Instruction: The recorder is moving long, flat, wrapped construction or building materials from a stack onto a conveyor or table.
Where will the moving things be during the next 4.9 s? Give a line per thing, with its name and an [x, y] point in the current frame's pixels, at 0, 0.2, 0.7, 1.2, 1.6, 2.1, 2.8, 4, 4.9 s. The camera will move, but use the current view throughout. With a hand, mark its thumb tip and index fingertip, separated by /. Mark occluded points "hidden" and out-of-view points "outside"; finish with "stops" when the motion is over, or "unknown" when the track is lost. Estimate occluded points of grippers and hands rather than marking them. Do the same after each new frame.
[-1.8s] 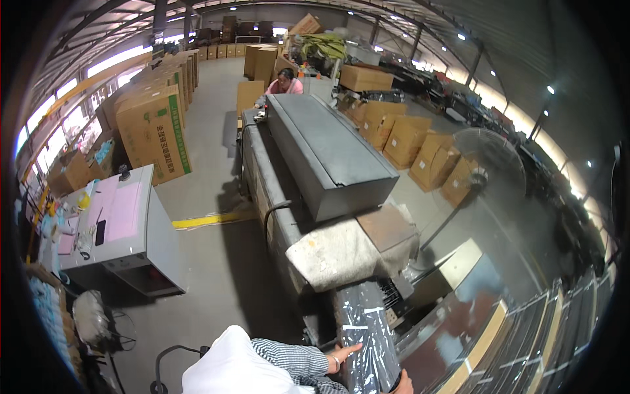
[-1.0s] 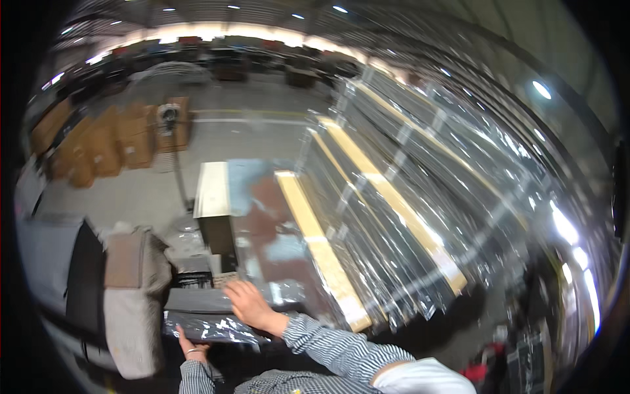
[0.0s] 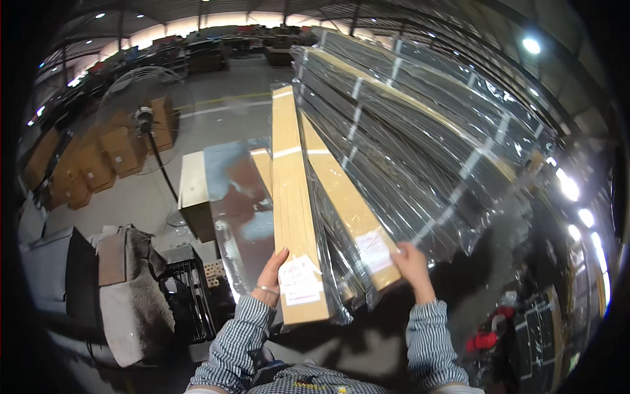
wrapped slat bundle with tan face: [293, 202] [273, 230] [270, 280] [236, 306] [183, 349] [158, 360] [150, 346] hidden hidden
wrapped slat bundle with tan face: [340, 197] [303, 205] [298, 268] [277, 284] [231, 313] [206, 300] [203, 295] hidden hidden
wrapped slat bundle with tan face: [263, 167] [263, 167] [263, 167] [263, 167] [263, 167] [263, 167] [263, 167] [285, 219] [275, 265]
wrapped slat bundle with tan face: hidden hidden hidden hidden hidden hidden hidden [317, 244] [296, 255]
left hand: [283, 250]/[294, 248] [261, 284]/[282, 282] [319, 352]/[320, 356] [312, 347]/[296, 343] [285, 347]/[289, 349] [234, 318]/[250, 322] [220, 315]/[238, 319] [291, 285]/[292, 284] [320, 322]/[310, 323]
right hand: [391, 255]/[399, 250] [321, 299]/[328, 280] [352, 356]/[362, 329] [342, 354]/[344, 328] [313, 338]/[297, 313] [271, 316]/[251, 294] [257, 310]/[241, 287] [342, 297]/[350, 285] [334, 322]/[348, 299]

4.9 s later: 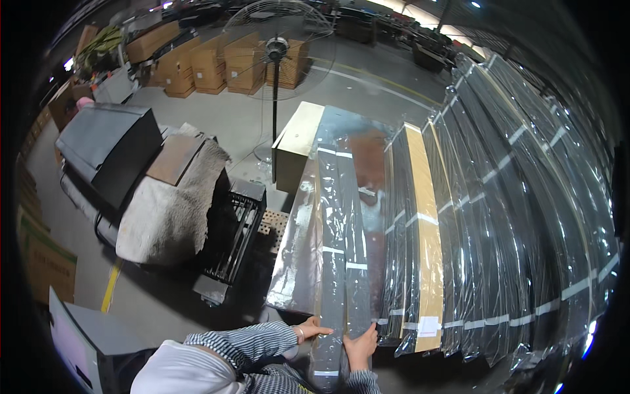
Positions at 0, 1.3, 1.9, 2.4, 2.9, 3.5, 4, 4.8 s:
wrapped slat bundle with tan face: [331, 256] [230, 270] [228, 248] [235, 238] hidden hidden hidden hidden
wrapped slat bundle with tan face: [355, 256] [243, 251] [236, 223] [244, 215] hidden hidden hidden hidden
wrapped slat bundle with tan face: [427, 231] [427, 231] [427, 231] [427, 227] [355, 235] [336, 264] [269, 274] [221, 274]
wrapped slat bundle with tan face: hidden hidden hidden hidden [410, 238] [363, 257] [291, 264] [232, 256]
left hand: [334, 332]/[323, 324] [239, 272]/[245, 280] [197, 237]/[207, 244] [332, 301]/[334, 307] [320, 307]/[320, 306] [329, 332]/[317, 324] [303, 334]/[287, 326] [229, 272]/[233, 282]
right hand: [344, 338]/[373, 326] [294, 305]/[293, 271] [247, 240]/[248, 219] [423, 329]/[440, 328] [386, 327]/[411, 310] [346, 327]/[376, 317] [335, 370]/[352, 346] [284, 305]/[285, 269]

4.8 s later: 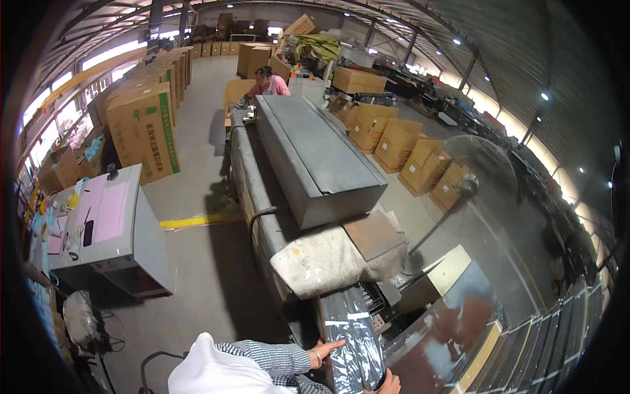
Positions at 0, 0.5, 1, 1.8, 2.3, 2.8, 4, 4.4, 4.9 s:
wrapped slat bundle with tan face: [340, 340] [366, 336] [385, 337] hidden hidden hidden hidden hidden hidden
wrapped slat bundle with tan face: [364, 337] [384, 323] [403, 326] hidden hidden hidden hidden hidden hidden
wrapped slat bundle with tan face: hidden hidden hidden [484, 378] [407, 373] [394, 381] [345, 341] [346, 344] [366, 326]
wrapped slat bundle with tan face: hidden hidden hidden [543, 381] [428, 385] [412, 388] [370, 338] [371, 338] [386, 316]
left hand: [346, 342]/[329, 344] [338, 296]/[341, 306] outside [497, 386]/outside outside outside [353, 348]/[336, 349] [352, 329]/[335, 331] [384, 370]/[377, 374]
right hand: [365, 391]/[389, 371] [398, 346]/[413, 335] unknown

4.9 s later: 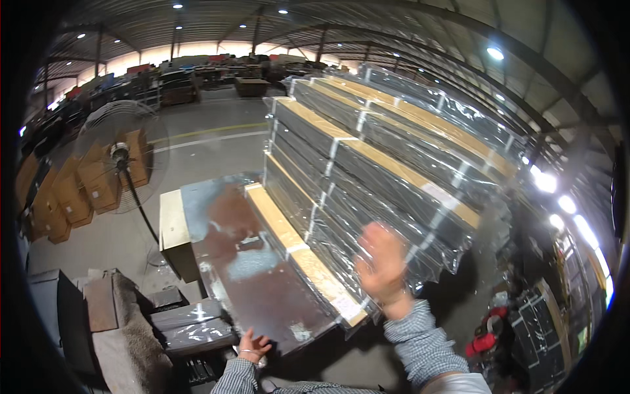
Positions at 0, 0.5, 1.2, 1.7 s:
wrapped slat bundle with tan face: [379, 163] [365, 176] [266, 256] [268, 283]
wrapped slat bundle with tan face: hidden hidden [364, 157] [289, 272]
left hand: [249, 327]/[256, 330] [354, 268]/[366, 263] [263, 286]/[275, 279] [302, 350]/[313, 351]
right hand: [363, 255]/[365, 237] [461, 227]/[458, 215] [429, 208]/[428, 178] [334, 347]/[340, 321]

